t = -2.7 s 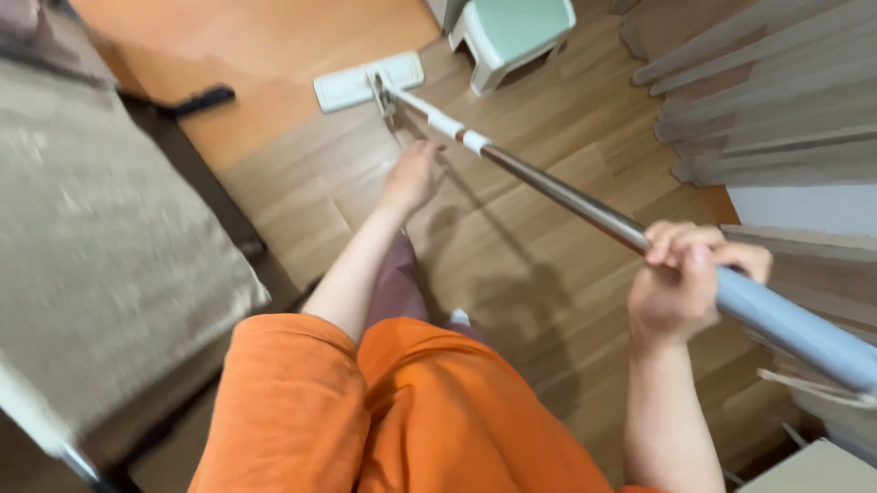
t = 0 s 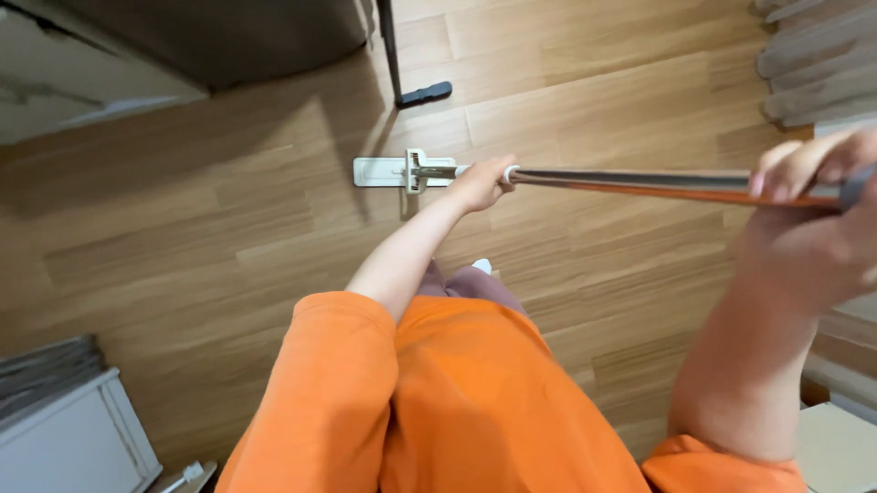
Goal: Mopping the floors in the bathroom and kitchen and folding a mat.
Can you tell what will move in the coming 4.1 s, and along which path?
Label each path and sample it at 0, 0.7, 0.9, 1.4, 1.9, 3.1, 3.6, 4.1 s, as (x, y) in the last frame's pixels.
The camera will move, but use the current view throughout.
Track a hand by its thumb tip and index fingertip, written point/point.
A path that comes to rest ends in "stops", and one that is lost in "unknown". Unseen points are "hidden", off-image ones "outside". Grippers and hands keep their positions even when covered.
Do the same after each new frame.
flat mop with steel pole and white head: (513, 175) (684, 63) (718, 11) outside outside outside outside outside
left hand: (511, 186)/(515, 170) (665, 121)/(681, 110) (657, 82)/(674, 74) (771, 59)/(765, 52) outside outside outside outside
right hand: outside/(872, 247) outside outside outside outside unknown

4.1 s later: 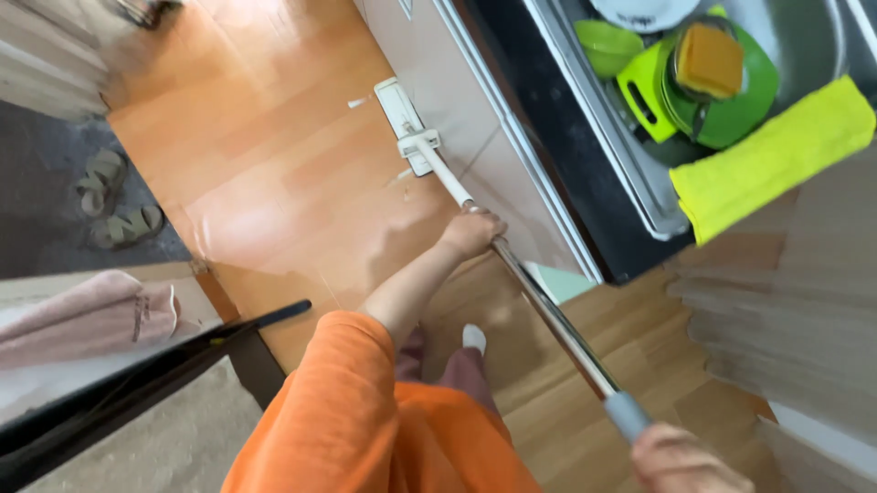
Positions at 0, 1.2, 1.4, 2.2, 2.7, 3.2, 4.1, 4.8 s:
flat mop with steel pole and white head: (470, 207) (259, 105) (257, 97) outside outside outside outside outside
left hand: (497, 239)/(499, 236) (333, 155)/(334, 148) (351, 150)/(339, 147) (272, 4)/outside outside outside outside outside
right hand: (631, 477)/(641, 467) (374, 222)/(373, 215) (382, 207)/(378, 204) (251, 23)/(242, 7) (212, 6)/outside outside outside outside

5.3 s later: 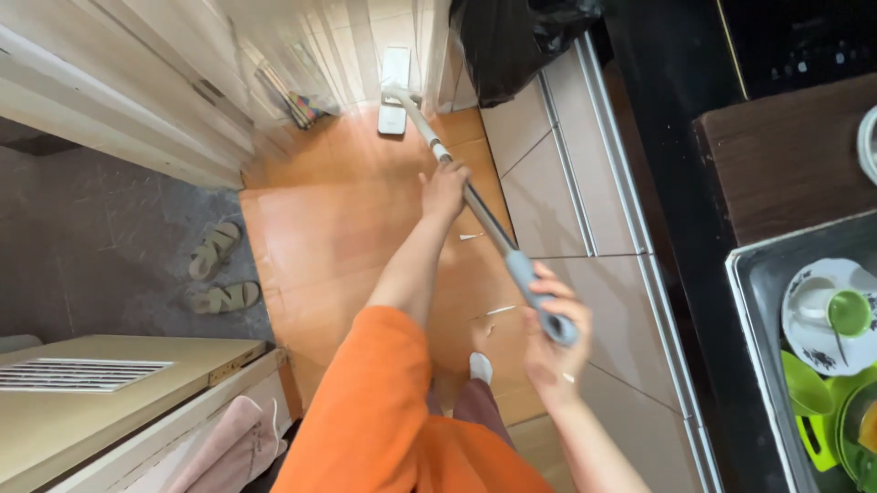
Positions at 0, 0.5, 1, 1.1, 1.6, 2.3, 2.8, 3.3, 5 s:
flat mop with steel pole and white head: (443, 155) (443, 277) (288, 266) (290, 253) (298, 231) (346, 206) (354, 170) (372, 141) (387, 125)
left hand: (469, 182)/(472, 180) (510, 319)/(506, 316) (386, 262)/(367, 271) (386, 252)/(367, 260) (394, 238)/(374, 246) (417, 226)/(413, 224) (424, 183)/(416, 185) (445, 164)/(429, 170) (476, 164)/(468, 162)

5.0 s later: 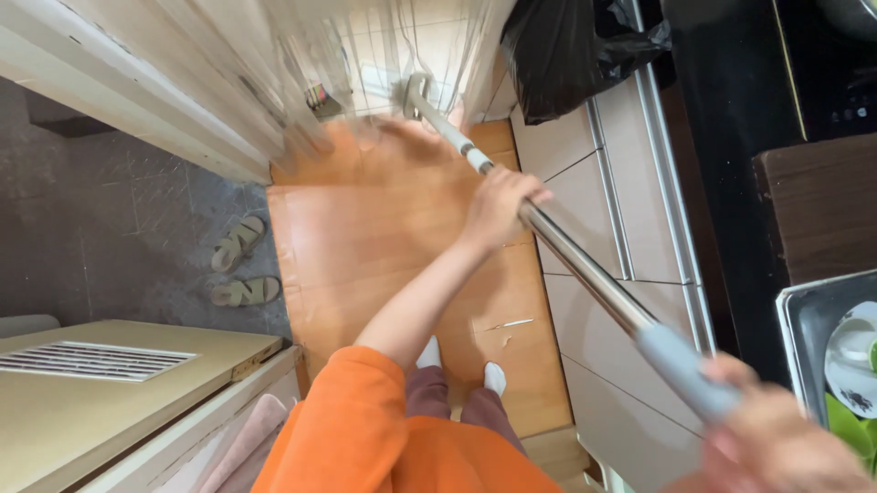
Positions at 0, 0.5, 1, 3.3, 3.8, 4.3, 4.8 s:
flat mop with steel pole and white head: (480, 162) (518, 327) (528, 352) (521, 297) (216, 239) (89, 128) outside
left hand: (545, 198)/(536, 195) (601, 378)/(598, 375) (605, 392)/(602, 387) (549, 302)/(544, 279) (141, 172)/(173, 204) outside outside

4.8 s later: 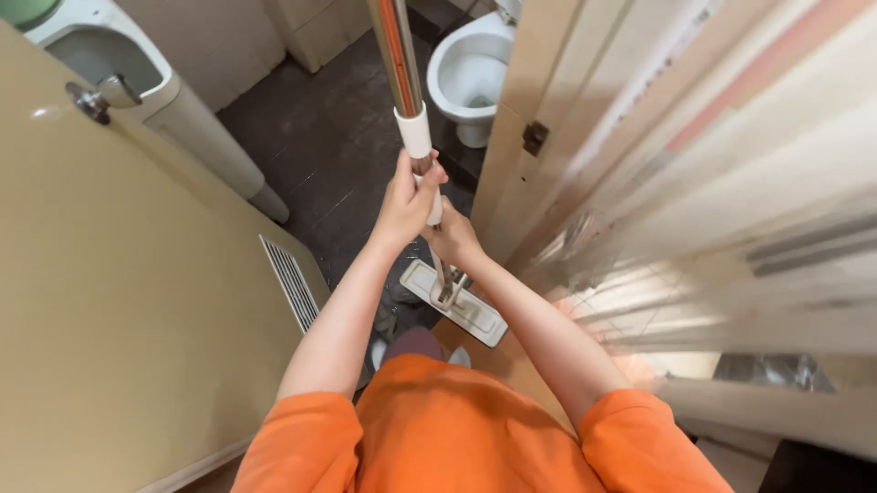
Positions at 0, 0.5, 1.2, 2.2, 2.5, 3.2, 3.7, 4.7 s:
flat mop with steel pole and white head: (422, 164) (385, 59) outside outside outside outside outside outside
left hand: (446, 178)/(436, 155) (399, 55)/(394, 56) outside outside outside outside outside outside
right hand: (417, 225)/(428, 203) (431, 162)/(430, 151) (353, 29)/(352, 22) outside outside outside outside outside

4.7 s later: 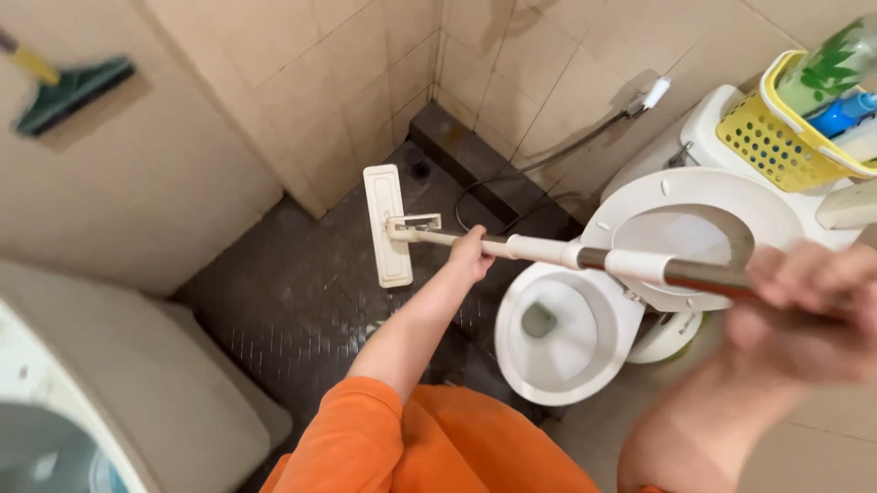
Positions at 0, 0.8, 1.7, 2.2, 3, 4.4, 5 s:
flat mop with steel pole and white head: (589, 257) (491, 148) (482, 173) (478, 173) (505, 152) (550, 34) (496, 148)
left hand: (483, 224)/(483, 229) (470, 136)/(486, 154) (479, 161)/(492, 182) (484, 158)/(495, 178) (501, 150)/(509, 167) outside (505, 164)/(503, 167)
right hand: (875, 297)/(812, 304) (589, 186)/(599, 188) (571, 215)/(577, 229) (512, 226)/(529, 225) (541, 170)/(552, 169) (642, 83)/(640, 92) (523, 169)/(531, 173)

